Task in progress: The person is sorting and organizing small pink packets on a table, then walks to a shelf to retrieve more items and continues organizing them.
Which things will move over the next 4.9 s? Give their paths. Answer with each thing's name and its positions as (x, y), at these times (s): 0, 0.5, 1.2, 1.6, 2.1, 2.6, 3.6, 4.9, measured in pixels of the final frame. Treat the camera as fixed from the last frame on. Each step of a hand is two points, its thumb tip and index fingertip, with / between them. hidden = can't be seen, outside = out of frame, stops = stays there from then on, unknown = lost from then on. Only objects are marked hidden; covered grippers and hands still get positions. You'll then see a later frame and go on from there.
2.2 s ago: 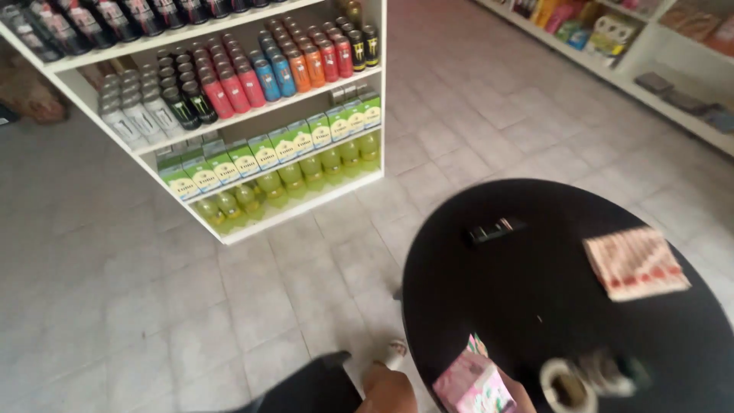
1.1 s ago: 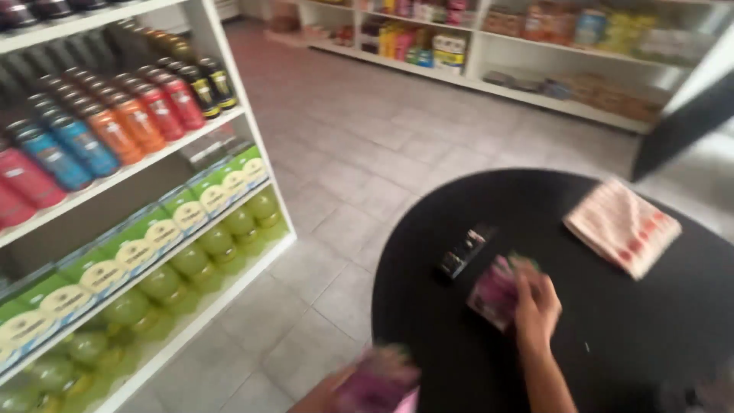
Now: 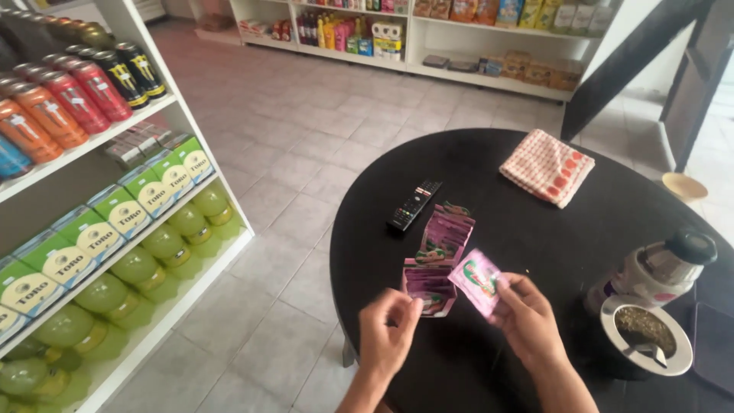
small pink packet: (478, 281) (470, 299) (497, 300) (510, 308) (510, 308) (510, 308) (510, 308) hidden
small pink packet: hidden hidden hidden hidden (483, 323) (478, 327) (496, 303) (514, 302)
left hand: (415, 298)/(413, 310) (458, 317)/(459, 332) (422, 297)/(417, 298) (427, 282)/(423, 288) (460, 326)/(458, 326) (454, 323)/(451, 329) (432, 299)/(429, 289) (442, 310)/(433, 300)
right hand: (499, 284)/(498, 284) (467, 329)/(469, 286) (496, 319)/(507, 282) (494, 323)/(510, 284) (487, 320)/(495, 324) (484, 325)/(484, 300) (506, 292)/(506, 283) (463, 303)/(470, 301)

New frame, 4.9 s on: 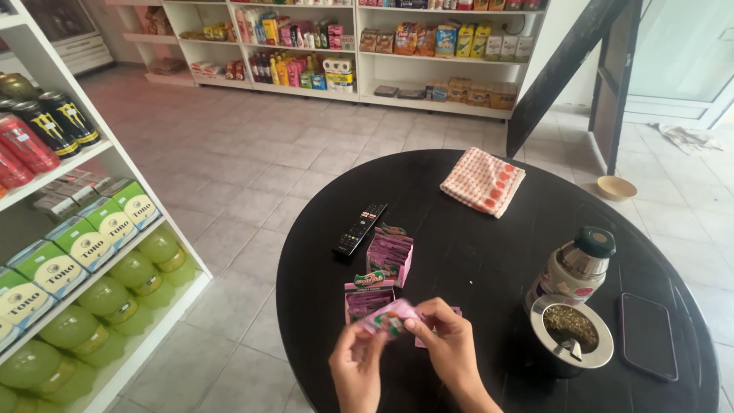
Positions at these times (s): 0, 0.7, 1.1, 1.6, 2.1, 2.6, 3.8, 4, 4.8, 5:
small pink packet: (390, 320) (399, 318) (397, 335) (439, 324) (432, 323) (432, 323) hidden hidden hidden hidden
small pink packet: hidden hidden hidden hidden hidden (404, 330) (425, 321) (439, 315) (436, 326) (436, 326)
left hand: (384, 333)/(376, 324) (375, 319)/(370, 306) (378, 309)/(376, 288) (365, 319)/(362, 304) (364, 301)/(365, 304) (405, 343)/(410, 335) (382, 338)/(387, 336) (353, 310)/(358, 313) (357, 311)/(361, 303) (358, 308)/(361, 314)
right hand: (404, 324)/(411, 321) (399, 332)/(408, 317) (403, 336)/(404, 322) (448, 320)/(466, 289) (422, 319)/(434, 295) (417, 323)/(421, 326) (441, 326)/(442, 306) (454, 318)/(463, 296) (454, 313)/(470, 294) (443, 318)/(455, 296)

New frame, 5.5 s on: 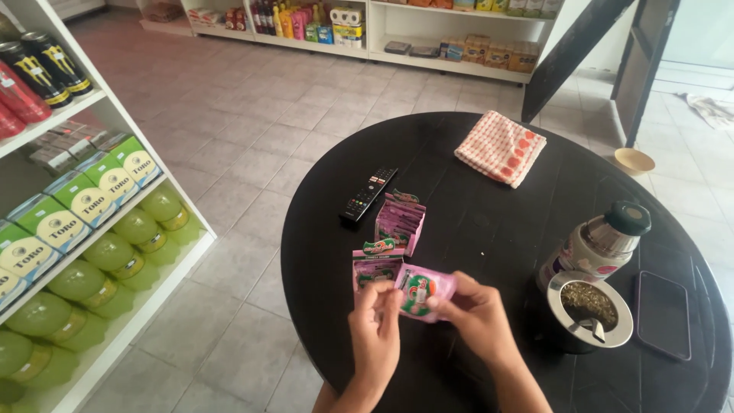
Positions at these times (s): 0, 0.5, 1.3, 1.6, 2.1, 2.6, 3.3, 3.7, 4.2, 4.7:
small pink packet: (422, 293) (431, 302) (430, 304) (451, 293) (459, 298) (459, 298) (459, 298) (459, 298) hidden hidden
small pink packet: hidden hidden hidden hidden hidden hidden hidden (400, 275) (430, 298) (427, 313)
left hand: (400, 294)/(401, 294) (422, 309)/(425, 313) (427, 310)/(414, 268) (375, 268)/(383, 261) (368, 279)/(385, 266) (377, 272)/(385, 266) (374, 268)/(382, 267) (382, 258)/(389, 261) (420, 299)/(420, 296) (435, 319)/(433, 309)
right hand: (427, 301)/(435, 306) (435, 300)/(448, 311) (438, 301)/(439, 296) (453, 288)/(461, 272) (451, 293)/(470, 271) (409, 306)/(408, 277) (399, 311)/(397, 285) (401, 311)/(398, 284) (430, 290)/(439, 298) (418, 306)/(425, 304)

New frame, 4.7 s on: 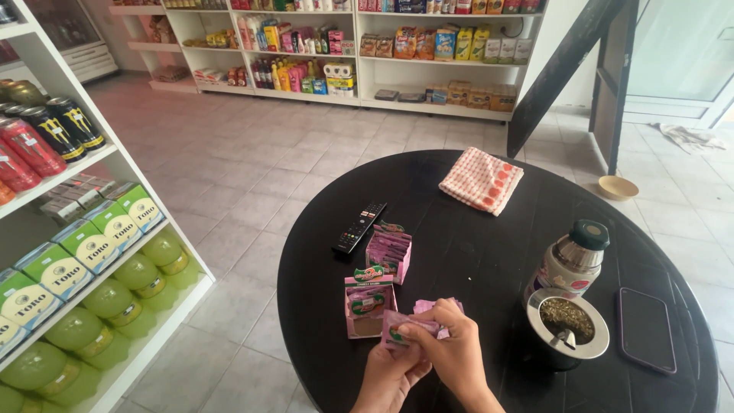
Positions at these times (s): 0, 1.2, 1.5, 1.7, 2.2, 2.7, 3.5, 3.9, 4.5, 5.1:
small pink packet: (406, 330) (408, 330) (433, 312) (440, 321) (445, 320) (445, 320) (445, 320) (445, 320) (445, 320) hidden
small pink packet: hidden hidden hidden hidden hidden (382, 303) (404, 328) (395, 339) (399, 353) (395, 331)
left hand: (421, 341)/(419, 333) (394, 329)/(385, 300) (365, 300)/(369, 297) (371, 308)/(374, 297) (366, 302)/(380, 299) (368, 301)/(366, 299) (401, 336)/(409, 326) (375, 334)/(385, 333) (378, 341)/(380, 327) (401, 340)/(388, 318)
right hand: (402, 328)/(408, 326) (419, 324)/(421, 317) (438, 310)/(446, 291) (449, 321)/(459, 288) (396, 336)/(388, 307) (396, 324)/(401, 302) (405, 331)/(410, 337) (404, 356)/(422, 358) (395, 367)/(415, 360) (396, 344)/(398, 309)

